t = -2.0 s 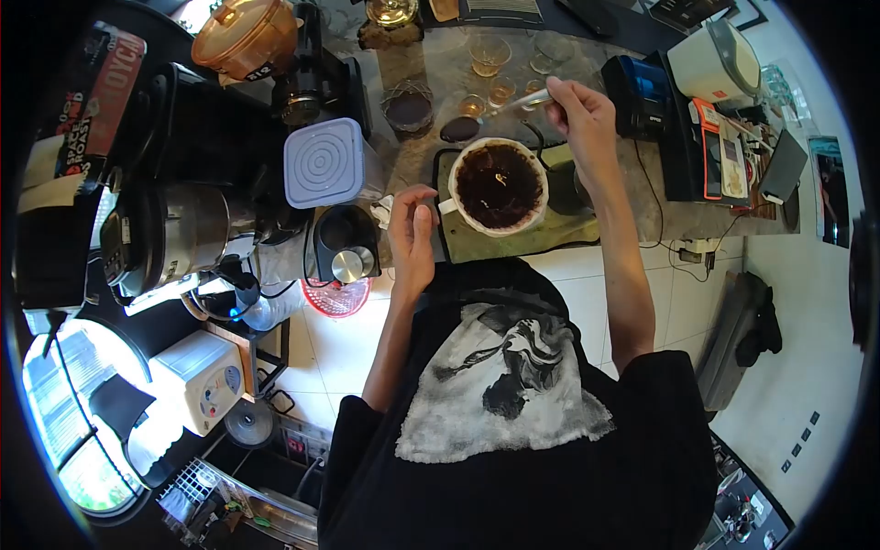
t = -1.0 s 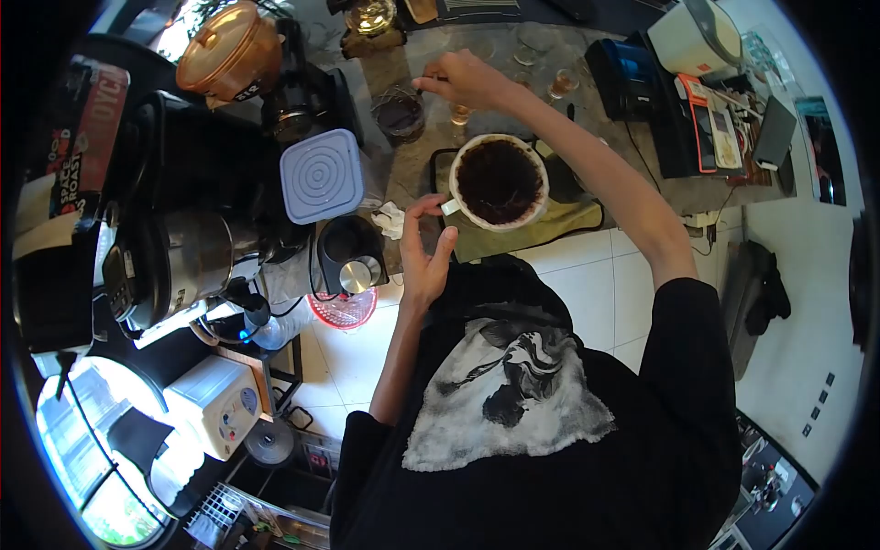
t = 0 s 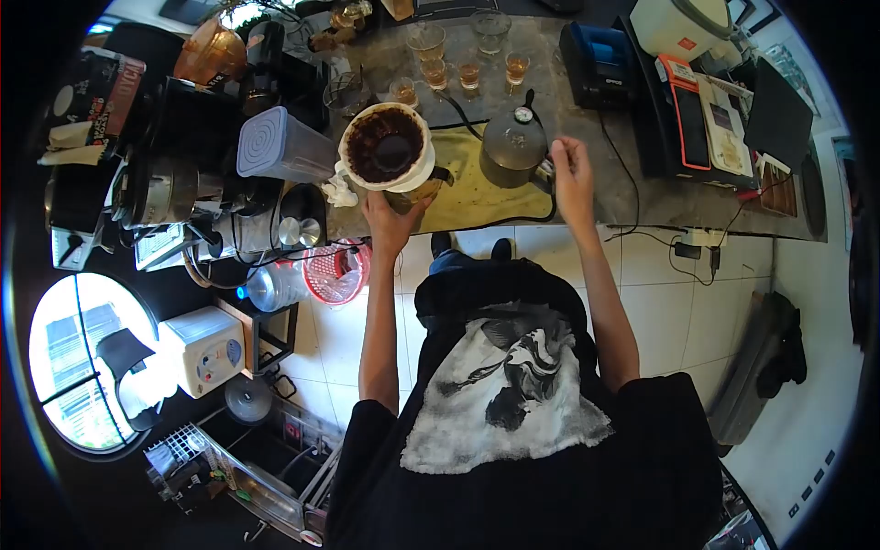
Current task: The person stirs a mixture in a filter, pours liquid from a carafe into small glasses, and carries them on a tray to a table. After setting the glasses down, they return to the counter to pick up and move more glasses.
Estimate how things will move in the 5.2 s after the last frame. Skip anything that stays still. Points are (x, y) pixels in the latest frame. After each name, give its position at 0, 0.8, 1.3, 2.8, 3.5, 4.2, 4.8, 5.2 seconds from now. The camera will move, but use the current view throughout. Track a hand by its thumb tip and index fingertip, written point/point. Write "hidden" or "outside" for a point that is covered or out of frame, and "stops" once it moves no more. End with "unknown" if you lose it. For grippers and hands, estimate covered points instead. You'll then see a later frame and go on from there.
white coffee dripper on glass carafe: (389, 154) (378, 163) (351, 149) stops
round dark brown serving tray: (814, 197) (814, 197) (814, 197) (814, 197) (803, 231) (705, 383) (618, 393) (529, 357)
left hand: (426, 203)/(388, 176) (407, 226)/(350, 203) (491, 188)/(463, 112) (832, 254)/(835, 229) (804, 266)/(794, 248) (681, 434)/(668, 424) (560, 413)/(552, 404) (435, 358)/(436, 355)
right hand: (556, 144)/(555, 141) (491, 27)/(506, 13) (583, 96)/(602, 77) (824, 248)/(823, 248) (812, 261)/(813, 258) (752, 347)/(750, 326) (660, 347)/(645, 327) (585, 291)/(570, 262)

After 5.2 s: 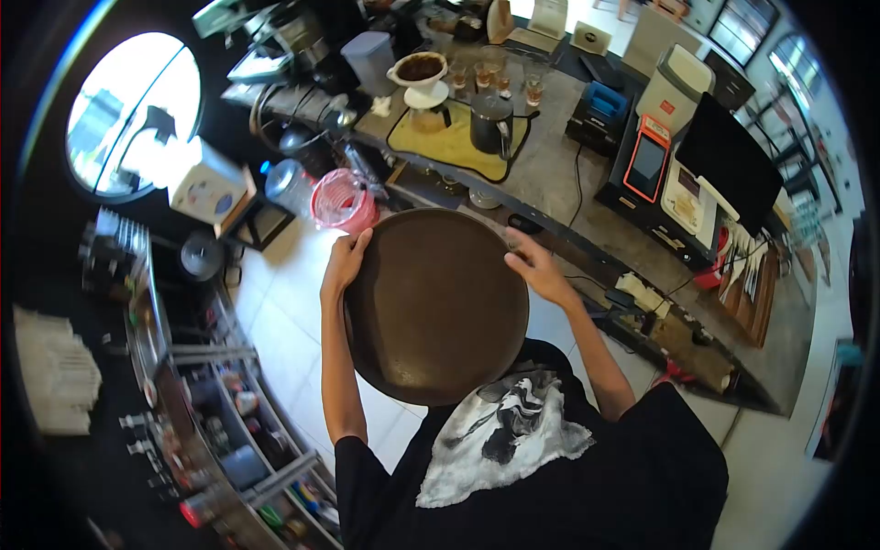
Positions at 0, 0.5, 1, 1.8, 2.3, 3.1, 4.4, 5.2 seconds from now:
round dark brown serving tray: (436, 307) (402, 246) (399, 230) (408, 234) (405, 231) (408, 235) (402, 240) (408, 226)
shot glass of amber liquid: (533, 89) (533, 89) (529, 90) (379, 170) (373, 193) stops
shot glass of amber liquid: (503, 85) (503, 85) (503, 85) (503, 85) (503, 85) (511, 75) (382, 258) (382, 258)
shot glass of amber liquid: (483, 78) (483, 78) (483, 78) (483, 78) (483, 78) (483, 78) (483, 78) (500, 70)
left hand: (370, 229)/(370, 243) (361, 163)/(356, 183) (349, 158)/(351, 176) (375, 148)/(371, 165) (364, 150)/(362, 167) (360, 160)/(361, 176) stops
right hand: (511, 255)/(511, 231) (530, 98)/(553, 80) (523, 94)/(534, 81) (375, 181)/(372, 164) (383, 131)/(386, 108) (503, 74)/(513, 67) (429, 130)/(439, 127) (490, 70)/(504, 65)

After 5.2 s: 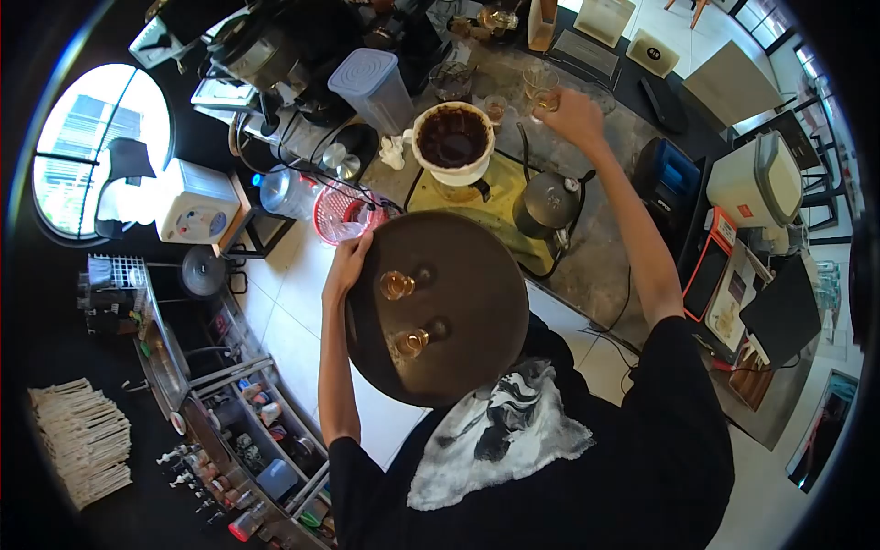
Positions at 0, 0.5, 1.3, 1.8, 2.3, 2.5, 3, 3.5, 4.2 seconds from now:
round dark brown serving tray: (436, 308) (427, 315) (424, 323) (446, 324) (447, 331) (455, 332) (496, 345) (535, 366) (561, 411)
shot glass of amber liquid: (545, 103) (496, 269) (452, 333) stops
shot glass of amber liquid: (495, 110) hidden hidden (490, 116) (537, 82) (581, 143) (531, 332) (556, 365) (549, 422)
left hand: (369, 232)/(374, 244) (379, 232)/(381, 236) (367, 244)/(367, 253) (383, 250)/(379, 264) (393, 250)/(396, 258) (416, 245)/(411, 256) (514, 271)/(500, 269) (591, 317)/(577, 308) (626, 393)/(614, 388)
right hand: (538, 116)/(554, 105) (460, 314)/(476, 280) (495, 254)/(490, 225) (486, 118)/(479, 94) (541, 89)/(528, 54) (581, 169)/(578, 132) (536, 374)/(534, 352) (560, 406)/(576, 386) (573, 462)/(577, 453)

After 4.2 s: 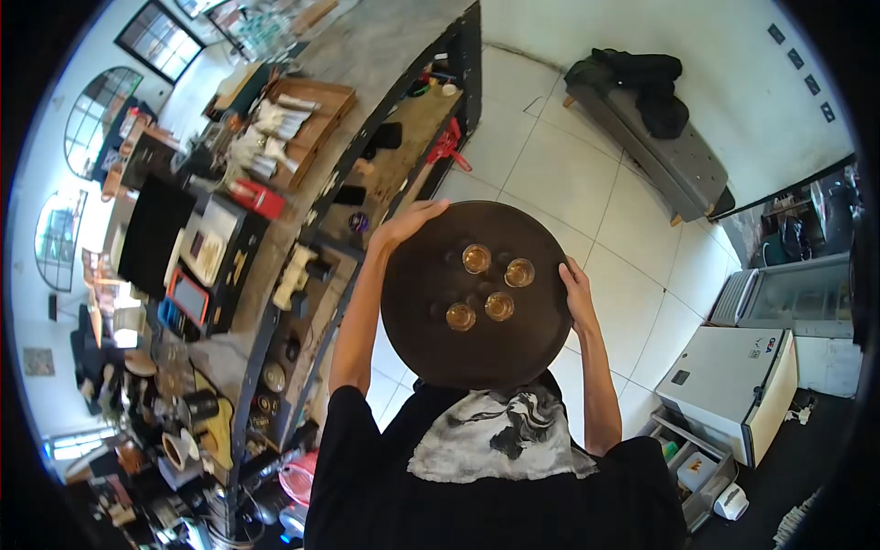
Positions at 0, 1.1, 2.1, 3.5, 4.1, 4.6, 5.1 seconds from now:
round dark brown serving tray: (477, 294) (525, 223) (433, 108) (215, 64) (168, 71) (169, 55) (182, 38)
left hand: (446, 205)/(452, 216) (434, 225)/(424, 214) (390, 99)/(377, 109) (195, 84)/(191, 94) (151, 91)/(149, 99) (152, 72)/(152, 74) (166, 51)/(168, 50)
right hand: (560, 264)/(552, 254) (610, 227)/(602, 224) (480, 65)/(478, 67) (236, 36)/(236, 39) (182, 49)/(183, 48) (185, 38)/(188, 34) (195, 24)/(198, 21)

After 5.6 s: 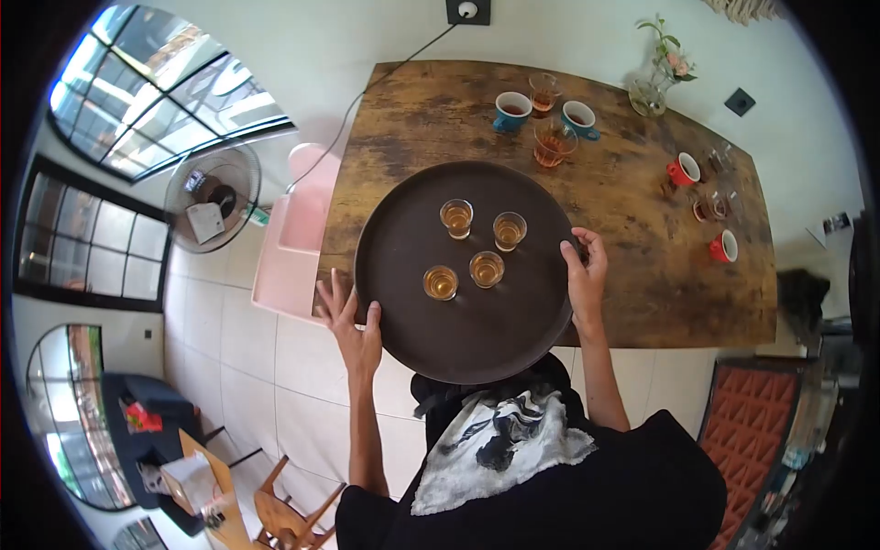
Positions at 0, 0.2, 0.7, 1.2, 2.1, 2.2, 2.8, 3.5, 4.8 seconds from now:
round dark brown serving tray: (465, 272) (450, 264) (438, 257) (438, 257) (438, 257) (438, 257) (438, 257) (462, 266) (636, 353)
shot glass of amber liquid: (457, 219) (457, 219) (457, 219) (457, 219) (440, 211) (441, 205) (417, 74) (403, 69) hidden
shot glass of amber liquid: (440, 283) (440, 283) (433, 286) (371, 158) (381, 99) (381, 99) (381, 99) (381, 99) hidden
shot glass of amber liquid: (485, 269) (485, 269) (485, 269) (485, 269) (485, 269) (485, 269) (485, 277) (408, 190) hidden
shot glass of amber liquid: (509, 231) (509, 231) (515, 244) (482, 124) (426, 93) (426, 93) (426, 93) (426, 93) hidden
left hand: (374, 303)/(362, 279) (361, 291)/(345, 263) (423, 295)/(416, 256) (384, 169)/(371, 148) (374, 205)/(369, 185) (389, 234)/(384, 209) (485, 299)/(484, 242) (412, 199)/(400, 159) (632, 289)/(628, 284)
right hand: (561, 243)/(568, 232) (550, 253)/(564, 239) (487, 251)/(486, 215) (446, 132)/(456, 99) (419, 219)/(434, 189) (422, 211)/(436, 187) (410, 68)/(422, 55) (565, 244)/(582, 244) (690, 414)/(685, 408)

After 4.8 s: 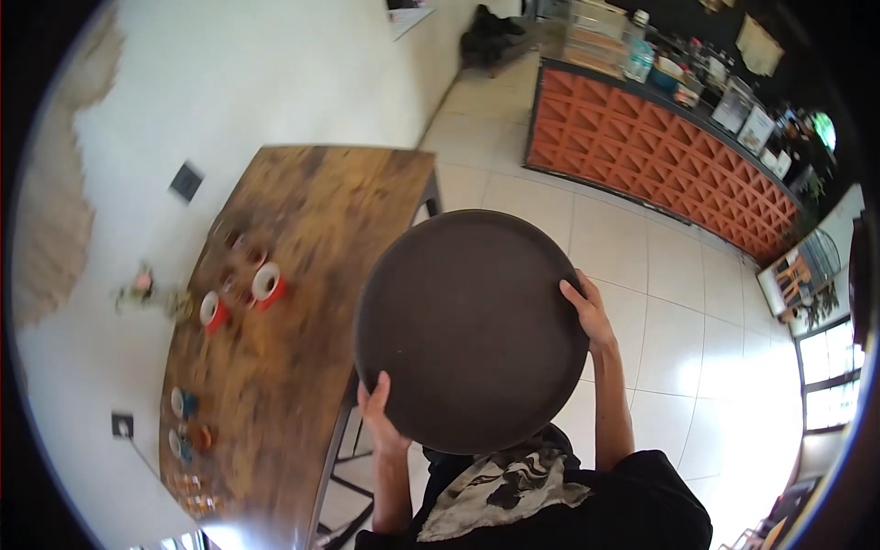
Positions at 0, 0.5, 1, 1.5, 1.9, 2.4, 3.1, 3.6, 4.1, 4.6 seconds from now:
round dark brown serving tray: (473, 331) (513, 159) (517, 80) (458, 26) (484, 0) outside (549, 2) (593, 30) (592, 40) (592, 40)
left hand: (379, 374)/(384, 354) (435, 173)/(432, 169) (465, 68)/(462, 74) (424, 33)/(422, 39) outside/(452, 1) outside outside (604, 33)/(612, 37) (612, 43)/(623, 49) (633, 18)/(639, 24)
right hand: (565, 278)/(558, 277) (601, 168)/(586, 166) (569, 78)/(563, 82) (484, 12)/(482, 16) outside/(516, 2) outside/(522, 0) (560, 4)/(567, 10) (580, 24)/(581, 30) (569, 39)/(561, 36) (640, 29)/(644, 32)

